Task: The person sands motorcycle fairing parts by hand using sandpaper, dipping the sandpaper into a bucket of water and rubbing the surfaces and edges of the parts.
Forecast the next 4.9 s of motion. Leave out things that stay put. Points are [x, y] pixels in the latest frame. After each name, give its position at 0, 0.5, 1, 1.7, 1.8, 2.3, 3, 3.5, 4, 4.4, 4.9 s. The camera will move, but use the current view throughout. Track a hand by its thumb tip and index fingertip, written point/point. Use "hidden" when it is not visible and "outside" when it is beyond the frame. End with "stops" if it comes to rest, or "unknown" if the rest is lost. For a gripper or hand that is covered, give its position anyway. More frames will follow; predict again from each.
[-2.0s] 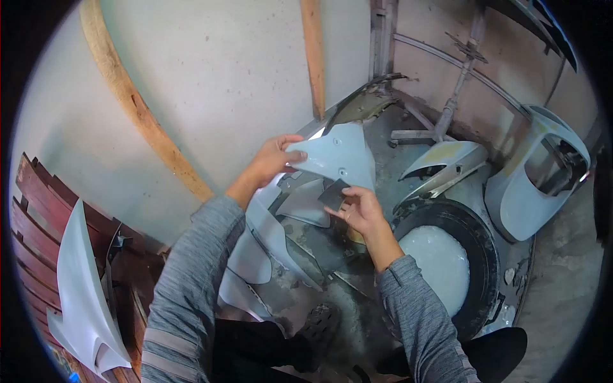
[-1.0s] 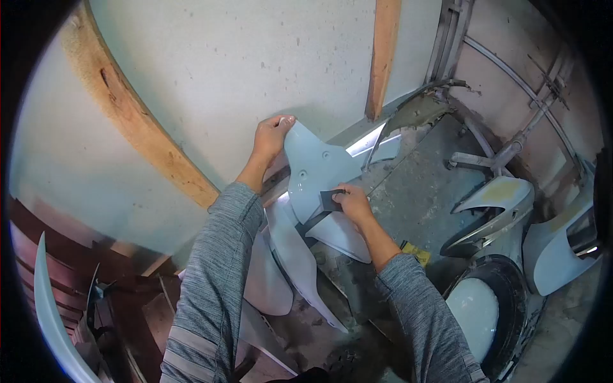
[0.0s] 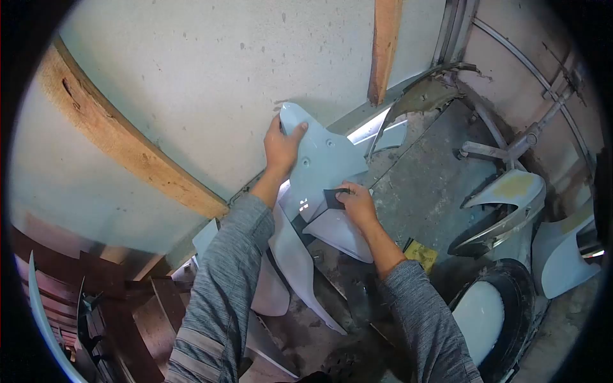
dark sandpaper piece: [335, 198] [344, 197] [399, 220] [537, 333] [540, 345] [530, 378] [519, 374] [517, 348] [528, 294] [524, 274] [533, 276]
long silver fairing with yellow filler patch: [504, 207] [504, 207] [504, 207] [504, 207] [504, 207] [504, 207] [504, 207] [504, 207] [514, 194] [502, 191] [509, 184]
left hand: [302, 124]/[290, 117] [302, 143]/[299, 143] [354, 230]/[355, 207] [537, 328]/[545, 305] [542, 342]/[546, 327] [532, 377]/[536, 370] [522, 376]/[529, 369] [537, 336]/[540, 316] [520, 255]/[525, 231] [491, 237]/[496, 217] [502, 228]/[512, 210]
right hand: [337, 195]/[334, 191] [346, 195]/[344, 188] [404, 223]/[400, 206] [538, 336]/[539, 325] [539, 346]/[541, 341] [531, 377]/[535, 373] [512, 381]/[511, 379] [518, 352]/[515, 350] [531, 296]/[529, 294] [528, 274]/[524, 275] [536, 278]/[533, 275]

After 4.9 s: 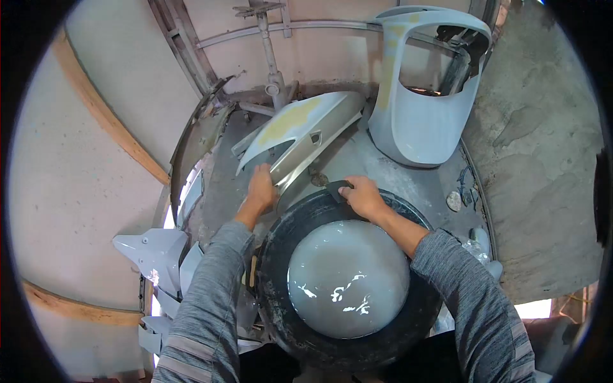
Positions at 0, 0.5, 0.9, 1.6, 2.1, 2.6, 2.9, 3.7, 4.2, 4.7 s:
dark sandpaper piece: [338, 191] [335, 193] [324, 237] [385, 255] [399, 277] [410, 258] [421, 233] [385, 241] [342, 204] [366, 257]
long silver fairing with yellow filler patch: [300, 133] [280, 133] [266, 140] [345, 189] [355, 223] [353, 222] [366, 214] [331, 215] [326, 196] [328, 204]
left hand: [274, 188]/[270, 169] [230, 229]/[219, 209] [219, 274]/[189, 252] [276, 297]/[247, 266] [304, 322]/[283, 297] [328, 335]/[310, 311] [343, 329]/[324, 302] [288, 215]/[277, 223] [287, 220]/[292, 216] [351, 270]/[349, 251]
right hand: [340, 190]/[340, 188] [337, 188]/[333, 187] [323, 231]/[316, 231] [385, 249]/[382, 240] [401, 275]/[395, 268] [417, 251]/[411, 242] [430, 223]/[421, 215] [391, 227]/[377, 228] [344, 198]/[351, 186] [377, 260]/[370, 248]

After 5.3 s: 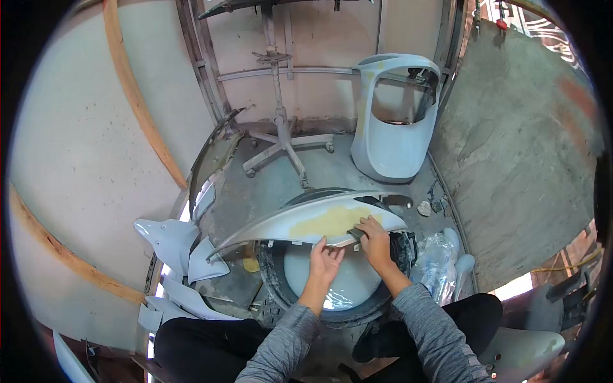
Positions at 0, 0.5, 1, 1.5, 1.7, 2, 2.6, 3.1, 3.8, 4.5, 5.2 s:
dark sandpaper piece: [357, 233] [371, 256] [355, 247] [332, 232] [358, 213] [336, 226] [350, 221] [351, 217] [341, 229] [343, 228] [348, 221]
long silver fairing with yellow filler patch: [316, 220] [308, 220] [308, 226] [309, 238] [308, 238] [307, 237] [320, 244] stops
left hand: [325, 237]/[327, 234] [319, 240]/[312, 232] [328, 246]/[325, 238] [344, 252]/[337, 242] [345, 255]/[341, 243] [345, 252]/[340, 239] [354, 258]/[346, 248] [354, 255]/[348, 247] stops
right hand: [363, 236]/[357, 226] [370, 256]/[374, 250] [361, 266]/[362, 264] [342, 240]/[334, 228] [357, 229]/[355, 216] [343, 239]/[337, 227] [356, 231]/[347, 222] [350, 235]/[341, 226] [349, 242]/[340, 233] [354, 232]/[347, 223] [351, 233]/[345, 222]

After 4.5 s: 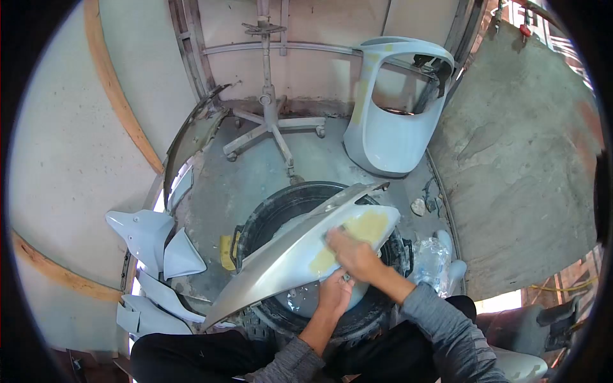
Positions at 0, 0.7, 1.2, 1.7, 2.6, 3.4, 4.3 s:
dark sandpaper piece: [334, 237] [341, 229] [334, 235] [335, 236] [357, 220] [343, 229] [346, 228]
right hand: [347, 243]/[339, 231] [343, 243]/[336, 229] [343, 242]/[337, 227] [339, 252]/[331, 238] [357, 228]/[353, 215] [342, 240]/[337, 227] [347, 235]/[341, 223]

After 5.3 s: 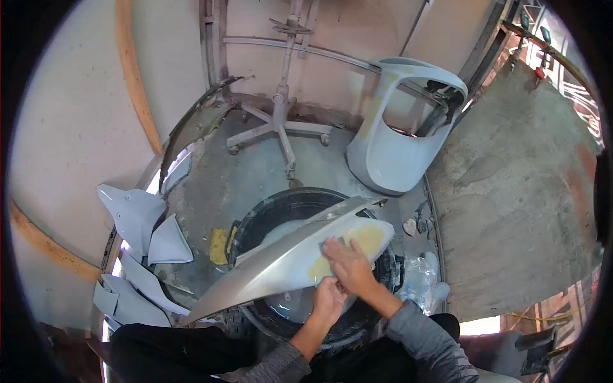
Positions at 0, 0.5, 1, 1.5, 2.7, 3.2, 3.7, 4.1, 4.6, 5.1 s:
dark sandpaper piece: [333, 247] [346, 236] [353, 228] [360, 220] [344, 239] [342, 241] [345, 241] [345, 234] [349, 233] [351, 230]
left hand: [335, 276]/[341, 269] [326, 270]/[340, 261] [300, 268]/[330, 257] [300, 267]/[331, 255] [297, 266]/[331, 254] [297, 264]/[329, 249] [297, 264]/[333, 252] stops
right hand: [336, 262]/[328, 248] [343, 247]/[340, 234] [346, 240]/[345, 226] [356, 231]/[355, 221] [343, 252]/[339, 238] [341, 253]/[340, 237] [335, 262]/[339, 242] [339, 247]/[348, 230] [330, 254]/[343, 229] [336, 245]/[356, 219]

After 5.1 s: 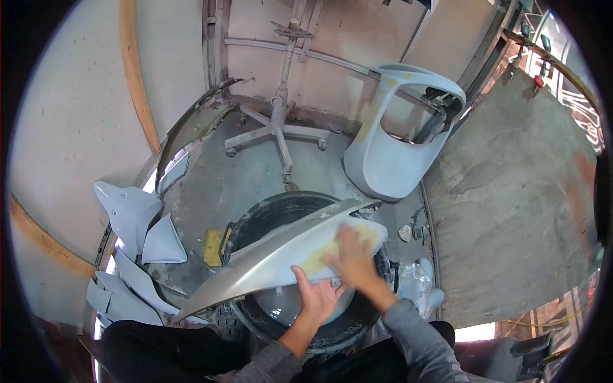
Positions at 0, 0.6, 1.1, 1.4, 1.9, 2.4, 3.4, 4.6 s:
dark sandpaper piece: [346, 235] [320, 255] [318, 255] [329, 248] [325, 253] [337, 240] [344, 232] [337, 247]
left hand: [289, 264]/[329, 255] [290, 268]/[328, 253] [289, 267]/[327, 254] [289, 269]/[325, 254] [291, 265]/[329, 254] [292, 265]/[328, 255] [283, 265]/[329, 250] [268, 278]/[280, 280]
right hand: [331, 249]/[351, 224] [312, 289]/[317, 250] [305, 285]/[313, 250] [307, 277]/[322, 242] [305, 281]/[320, 248] [314, 263]/[335, 232] [323, 259]/[340, 228] [306, 274]/[331, 238]

